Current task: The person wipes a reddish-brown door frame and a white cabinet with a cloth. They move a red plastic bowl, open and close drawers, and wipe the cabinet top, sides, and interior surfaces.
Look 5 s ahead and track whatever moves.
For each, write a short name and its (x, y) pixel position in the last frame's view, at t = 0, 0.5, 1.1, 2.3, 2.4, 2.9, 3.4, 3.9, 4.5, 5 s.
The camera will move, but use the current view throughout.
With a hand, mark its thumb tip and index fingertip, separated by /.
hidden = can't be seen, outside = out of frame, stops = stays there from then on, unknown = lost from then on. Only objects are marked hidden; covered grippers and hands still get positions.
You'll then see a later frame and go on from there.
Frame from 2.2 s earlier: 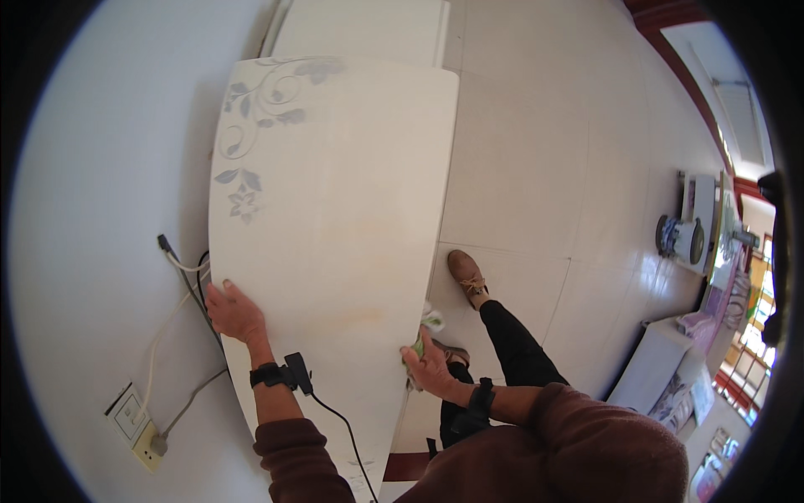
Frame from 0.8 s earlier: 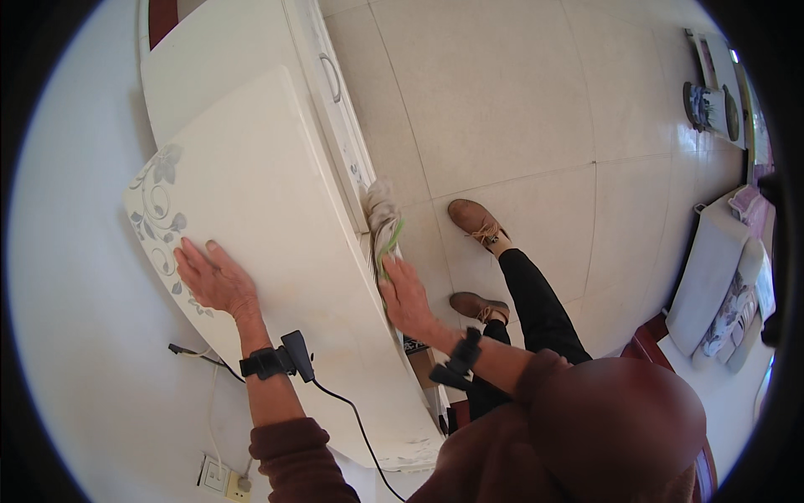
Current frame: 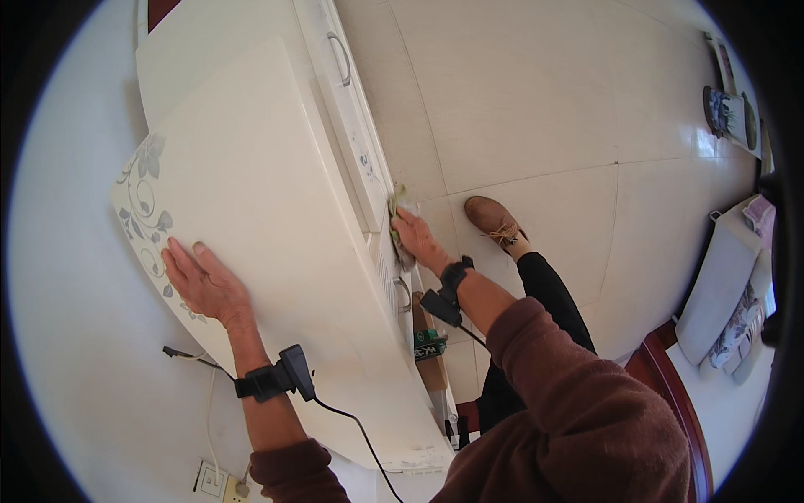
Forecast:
gray and green cloth: (401, 226) (410, 228) (416, 237) (383, 167) (369, 119) (401, 159) (233, 70) (180, 126) (188, 127) (187, 130)
left hand: (196, 246)/(171, 241) (197, 247)/(172, 241) (196, 248)/(172, 241) (215, 241)/(181, 236) (220, 239)/(185, 237) (234, 236)/(196, 234) (248, 234)/(206, 232) (256, 233)/(214, 229) (258, 227)/(216, 223) (182, 224)/(170, 240)
right hand: (395, 223)/(393, 213) (399, 231)/(401, 213) (412, 257)/(408, 244) (375, 155)/(369, 149) (360, 106)/(356, 99) (399, 154)/(383, 130) (234, 146)/(210, 146) (222, 153)/(192, 153) (231, 139)/(197, 141) (232, 142)/(197, 145)

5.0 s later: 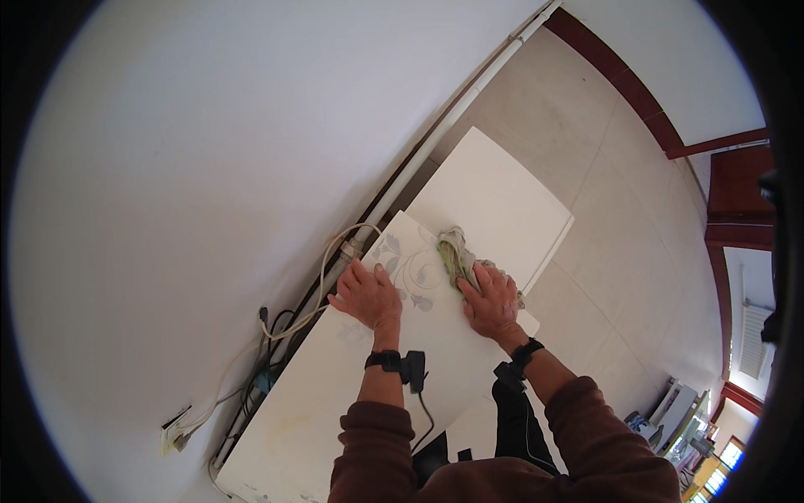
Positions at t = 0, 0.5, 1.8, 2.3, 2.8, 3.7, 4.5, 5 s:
gray and green cloth: (460, 259) (405, 215) (439, 238) (533, 214) (477, 177) (485, 143) (562, 234) (541, 241)
left hand: (376, 269)/(355, 261) (368, 271)/(347, 266) (364, 279)/(341, 273) (367, 281)/(343, 274) (366, 280)/(342, 275) (370, 282)/(346, 275) (361, 278)/(336, 273) (355, 273)/(330, 268)
right hand: (470, 302)/(461, 282) (406, 228)/(398, 216) (448, 259)/(433, 248) (525, 243)/(523, 218) (479, 202)/(468, 184) (487, 169)/(480, 150) (556, 262)/(554, 245) (531, 266)/(528, 247)

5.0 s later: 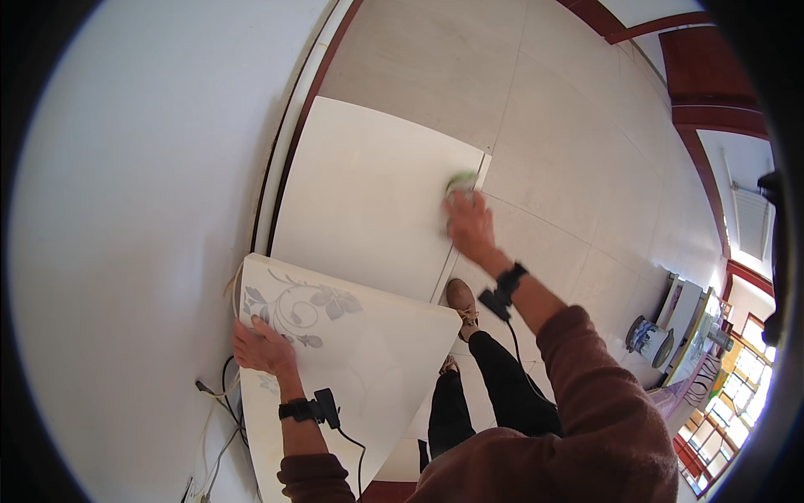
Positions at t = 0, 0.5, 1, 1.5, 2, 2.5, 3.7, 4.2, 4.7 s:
gray and green cloth: (460, 191) (436, 297) (435, 264) (409, 320) (464, 190) (421, 287) (465, 234) (472, 163) (473, 161)
left hand: (255, 317)/(235, 320) (247, 314)/(227, 317) (307, 251)/(286, 232) (316, 253)/(303, 250) (321, 259)/(309, 256) (322, 261)/(313, 259) (329, 256)/(318, 256) (332, 256)/(323, 258) (336, 254)/(326, 255)
right hand: (455, 225)/(445, 204) (443, 333)/(433, 322) (436, 270)/(444, 242) (413, 306)/(409, 295) (470, 175)/(466, 162) (425, 283)/(418, 270) (460, 244)/(462, 218) (465, 194)/(458, 175) (469, 192)/(460, 177)

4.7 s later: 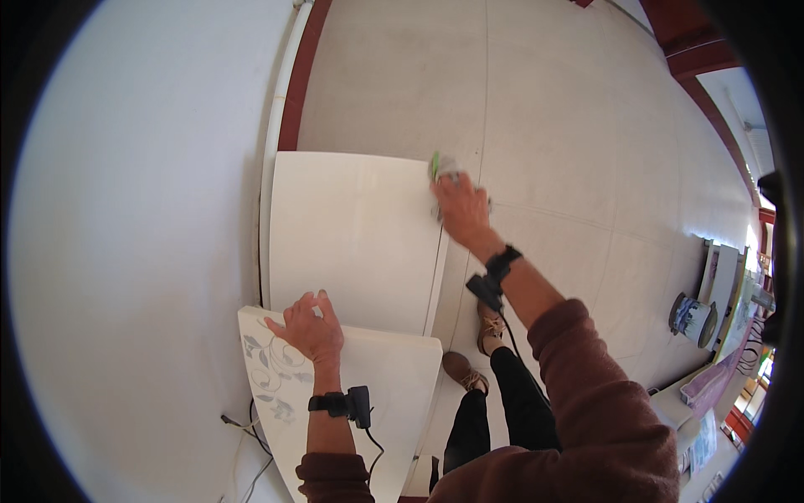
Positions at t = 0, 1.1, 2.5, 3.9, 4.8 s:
gray and green cloth: (446, 176) (439, 275) (441, 214) (462, 205) (420, 180)
left hand: (321, 296)/(315, 298) (310, 296)/(306, 297) (301, 306)/(297, 304) (325, 300)/(320, 301) (343, 302)/(328, 302)
right hand: (448, 210)/(436, 196) (438, 261)/(436, 259) (440, 214)/(439, 212) (464, 212)/(455, 199) (427, 185)/(426, 167)

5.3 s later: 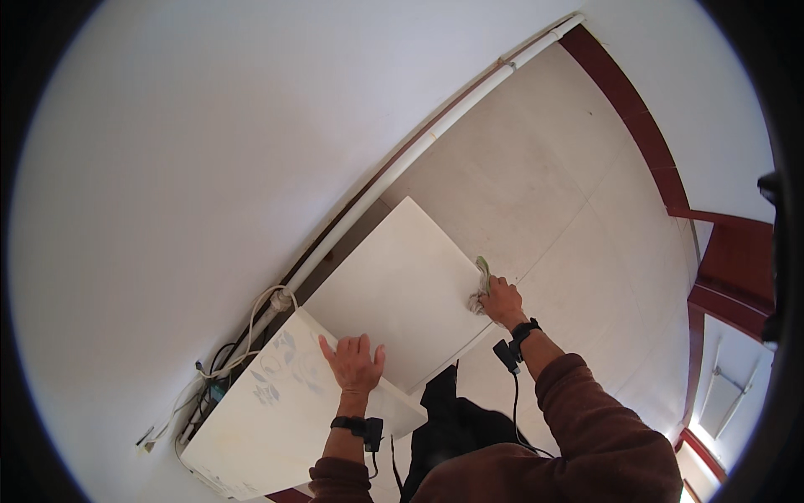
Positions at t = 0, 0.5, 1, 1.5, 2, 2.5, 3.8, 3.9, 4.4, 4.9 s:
gray and green cloth: (480, 289) (476, 293) (488, 299) (445, 251) (451, 231) (419, 147) (325, 242) (326, 242) (399, 170) (439, 187)
left hand: (378, 347)/(366, 340) (390, 329)/(368, 309) (362, 282)/(332, 307) (369, 282)/(339, 308) (379, 279)/(346, 306) (382, 275)/(348, 297) (291, 327)/(266, 333) (291, 327)/(267, 333) (289, 327)/(265, 334) (288, 334)/(262, 338)
right hand: (482, 298)/(492, 284) (479, 304)/(488, 286) (489, 298)/(488, 300) (441, 248)/(442, 246) (444, 223)/(442, 221) (432, 161)/(422, 153) (340, 244)/(335, 243) (342, 241)/(336, 241) (412, 166)/(393, 170) (453, 189)/(435, 177)

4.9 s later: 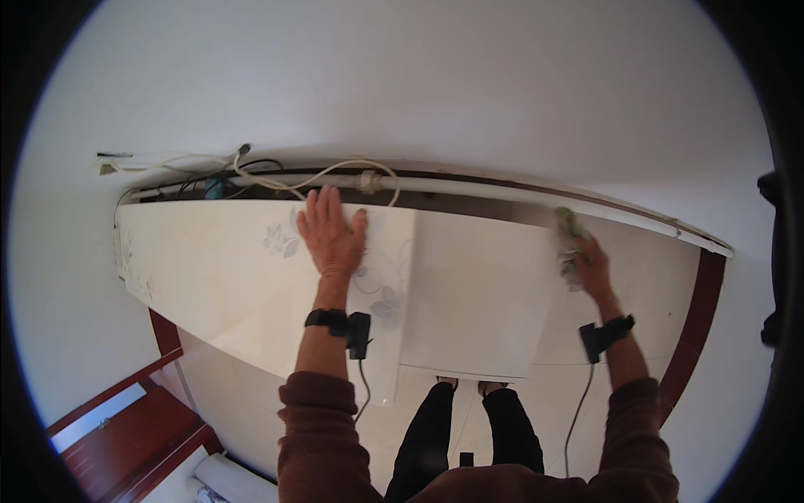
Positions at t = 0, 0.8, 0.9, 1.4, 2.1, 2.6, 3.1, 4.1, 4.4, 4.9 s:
gray and green cloth: (569, 245) (472, 229) (457, 208) (481, 219) (467, 303) (413, 435) (394, 342) (458, 330) (454, 352) (429, 389)
wide white drawer with flower print: hidden hidden hidden hidden hidden (384, 359) (384, 359) (433, 314) (434, 328) (417, 355)
left hand: (359, 214)/(332, 190) (400, 275)/(368, 244) (401, 274)/(368, 245) (401, 273)/(371, 245) (410, 256)/(381, 231) (397, 425)/(391, 397) (378, 343)/(375, 332) (451, 331)/(447, 320) (447, 352)/(446, 344) (418, 391)/(420, 384)
right hand: (575, 258)/(575, 237) (486, 248)/(477, 227) (466, 235)/(460, 217) (497, 247)/(487, 227) (483, 305)/(468, 286) (358, 381)/(333, 372) (319, 334)/(290, 319) (312, 343)/(283, 329) stops

